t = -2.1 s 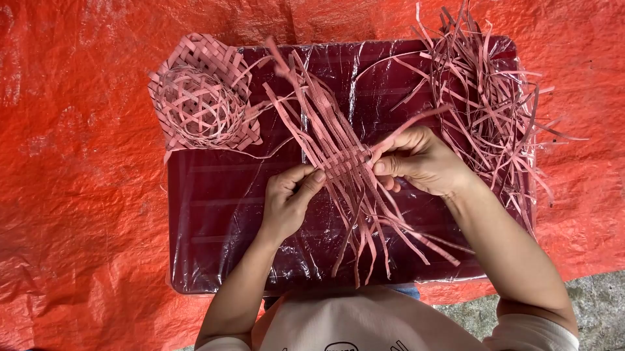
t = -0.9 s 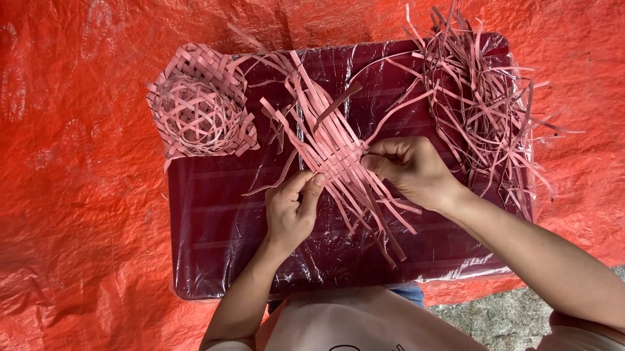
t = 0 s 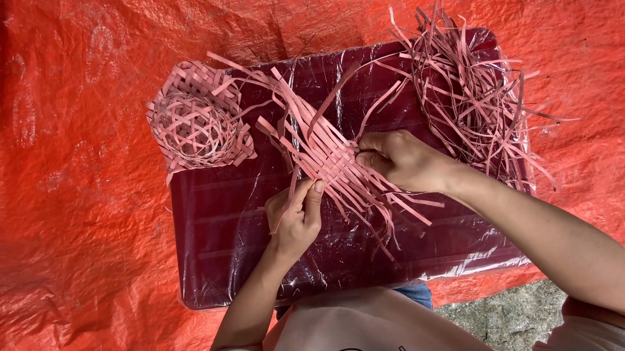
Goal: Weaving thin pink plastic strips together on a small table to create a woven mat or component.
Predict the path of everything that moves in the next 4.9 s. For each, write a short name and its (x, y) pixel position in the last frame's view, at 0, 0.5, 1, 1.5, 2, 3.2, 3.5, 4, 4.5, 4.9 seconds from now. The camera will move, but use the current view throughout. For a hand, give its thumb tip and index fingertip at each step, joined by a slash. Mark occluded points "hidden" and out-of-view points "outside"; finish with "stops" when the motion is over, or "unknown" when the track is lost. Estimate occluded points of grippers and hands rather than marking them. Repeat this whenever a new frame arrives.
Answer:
partly woven pink strip mat: (338, 164) (326, 159) (335, 176) (333, 173) (340, 179) (351, 177) (352, 179) (352, 180) (354, 173) (357, 170)
left hand: (317, 184)/(322, 191) (309, 173)/(315, 186) (320, 188)/(325, 196) (317, 185)/(313, 204) (326, 197)/(335, 204) (337, 210)/(341, 226) (341, 214)/(343, 233) (349, 191)/(364, 180) (346, 187)/(364, 163) (348, 183)/(363, 165)
right hand: (366, 161)/(358, 165) (337, 166)/(342, 164) (341, 173)/(346, 169) (337, 233)/(349, 219) (351, 206)/(341, 199) (350, 197)/(346, 194) (349, 196)/(349, 195) (357, 204)/(356, 206) (358, 195)/(358, 193) (391, 161)/(383, 163)

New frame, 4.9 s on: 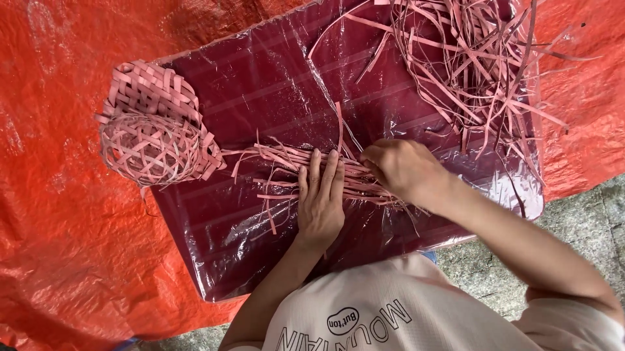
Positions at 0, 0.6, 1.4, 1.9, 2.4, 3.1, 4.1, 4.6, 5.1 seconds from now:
right hand: (369, 160)/(362, 161) (366, 159)/(349, 160) (360, 163)/(370, 163) (351, 173)/(359, 170) (355, 169)/(353, 165) (359, 157)/(358, 157) (364, 169)/(354, 167) (353, 163)/(347, 159) (362, 170)/(362, 164)

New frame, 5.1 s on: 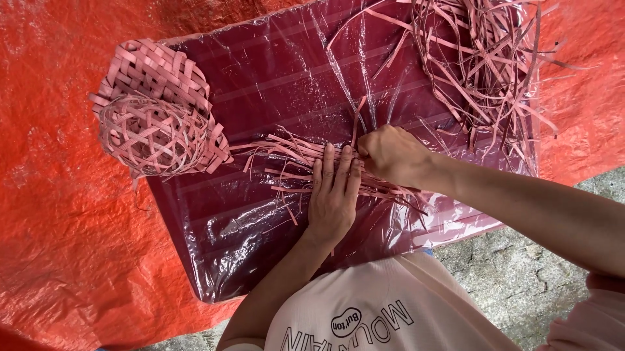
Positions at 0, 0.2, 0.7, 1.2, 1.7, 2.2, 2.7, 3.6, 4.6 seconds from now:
right hand: (375, 166)/(375, 161) (369, 167)/(365, 156) (370, 166)/(361, 155) (365, 167)/(356, 155) (363, 161)/(359, 157) (357, 159)/(353, 150) (357, 161)/(352, 153) (364, 156)/(363, 154) (381, 170)/(364, 155)

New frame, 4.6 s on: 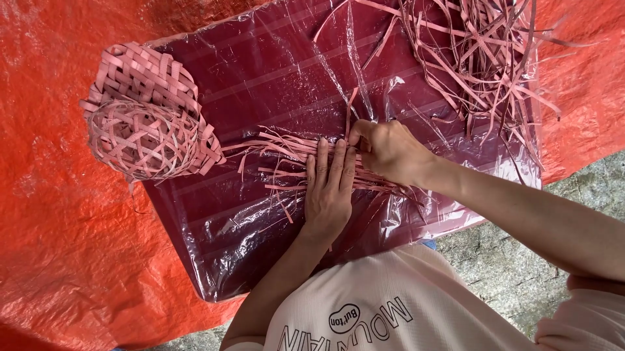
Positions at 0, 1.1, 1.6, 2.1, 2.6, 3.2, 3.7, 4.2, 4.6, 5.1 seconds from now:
left hand: (340, 176)/(352, 148) (352, 174)/(356, 164) (358, 172)/(355, 157) (353, 173)/(360, 162) (359, 176)/(366, 161) (351, 175)/(363, 158) (340, 172)/(348, 161) (355, 173)/(348, 164) (353, 173)/(355, 164) (352, 172)/(355, 163)
right hand: (375, 163)/(356, 149) (362, 159)/(351, 144) (360, 151)/(353, 140) (361, 156)/(358, 148) (363, 156)/(358, 150) (365, 148)/(359, 153) (363, 152)/(363, 151) (359, 156)/(368, 157) (366, 154)/(362, 154) (383, 158)/(376, 157)

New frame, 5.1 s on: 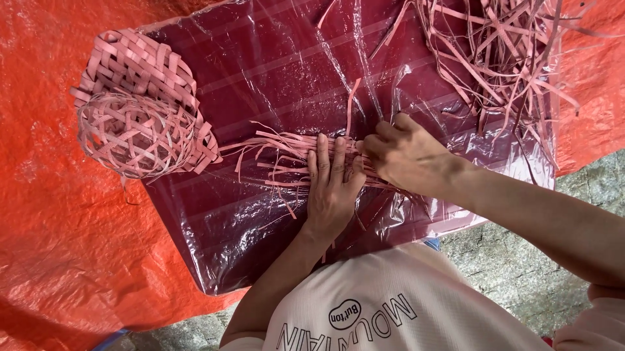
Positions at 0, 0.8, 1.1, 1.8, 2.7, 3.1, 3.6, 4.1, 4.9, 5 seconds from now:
left hand: (357, 171)/(360, 162) (362, 172)/(358, 145) (362, 173)/(360, 146) (360, 175)/(358, 148) (360, 176)/(369, 163) (361, 177)/(370, 164) (362, 178)/(371, 167) (358, 176)/(373, 161) (358, 175)/(358, 162) (359, 176)/(363, 163)
right hand: (389, 157)/(382, 156) (398, 179)/(392, 175) (384, 204)/(381, 195) (390, 162)/(390, 167) (400, 155)/(402, 158) (407, 157)/(410, 165) (395, 158)/(391, 161) (380, 166)/(364, 161) (372, 188)/(363, 171) (371, 185)/(361, 171)

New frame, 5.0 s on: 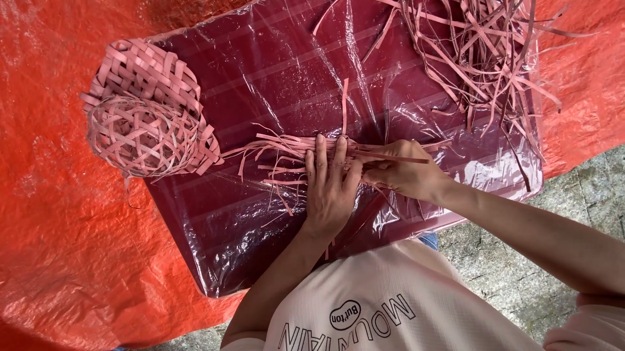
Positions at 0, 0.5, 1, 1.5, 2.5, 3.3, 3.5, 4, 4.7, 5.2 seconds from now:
left hand: (356, 171)/(358, 159) (355, 171)/(361, 161) (355, 172)/(362, 161) (358, 170)/(360, 162) (352, 172)/(365, 160) (372, 189)/(360, 158) (350, 174)/(361, 155) (344, 175)/(361, 154) stops
right hand: (367, 179)/(357, 166) (374, 183)/(376, 147) (375, 151)/(370, 153) (368, 155)/(367, 153) (376, 168)/(370, 163) (369, 190)/(373, 177) (377, 183)/(378, 177) (392, 171)/(392, 165) (384, 161)/(379, 154) (380, 165)/(374, 160)

